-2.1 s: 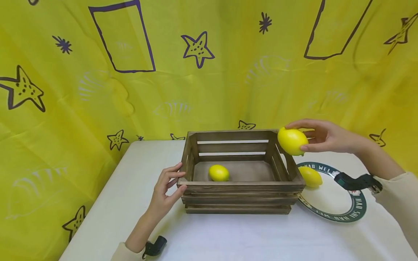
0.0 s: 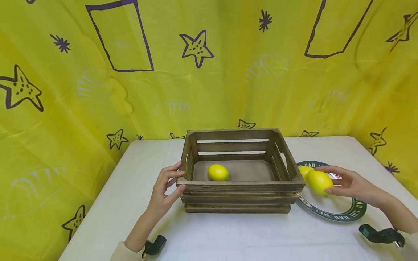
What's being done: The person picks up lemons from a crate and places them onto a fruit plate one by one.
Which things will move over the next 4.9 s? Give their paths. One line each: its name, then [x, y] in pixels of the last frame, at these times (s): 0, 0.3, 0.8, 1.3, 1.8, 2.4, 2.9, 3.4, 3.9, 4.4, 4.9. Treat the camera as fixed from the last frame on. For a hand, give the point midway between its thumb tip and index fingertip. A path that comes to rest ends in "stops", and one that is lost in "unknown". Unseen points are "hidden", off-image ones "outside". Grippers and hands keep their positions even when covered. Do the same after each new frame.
yellow lemon: [320, 183] [320, 187] [320, 196] [316, 196] stops
right hand: [325, 180] [326, 186] [326, 195] [324, 194] [327, 192] [332, 186] [335, 184] [333, 177] [330, 170] [314, 161] [300, 154]

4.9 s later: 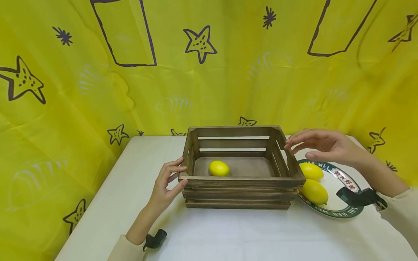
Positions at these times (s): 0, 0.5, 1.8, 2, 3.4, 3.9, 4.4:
right hand: [302, 151] [290, 142] [250, 121] [243, 119] [215, 147] [217, 164] [217, 169]

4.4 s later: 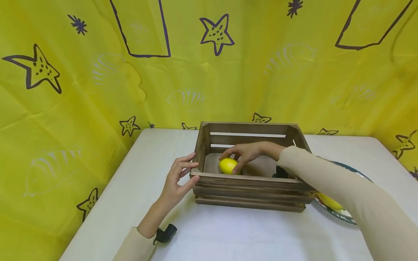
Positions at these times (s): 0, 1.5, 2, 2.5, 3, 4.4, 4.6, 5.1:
yellow lemon: [229, 166] [226, 160] [226, 155] [224, 149] [224, 140] [254, 122] [265, 124] [291, 128]
right hand: [229, 167] [227, 159] [227, 154] [225, 148] [224, 139] [257, 120] [269, 123] [298, 127]

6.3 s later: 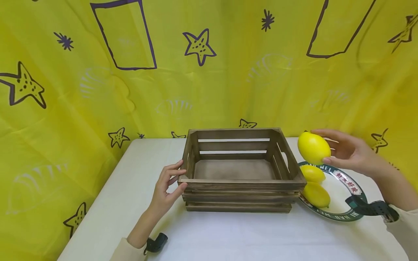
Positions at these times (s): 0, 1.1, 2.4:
yellow lemon: [314, 148] [332, 179] [330, 186]
right hand: [322, 149] [340, 175] [336, 182]

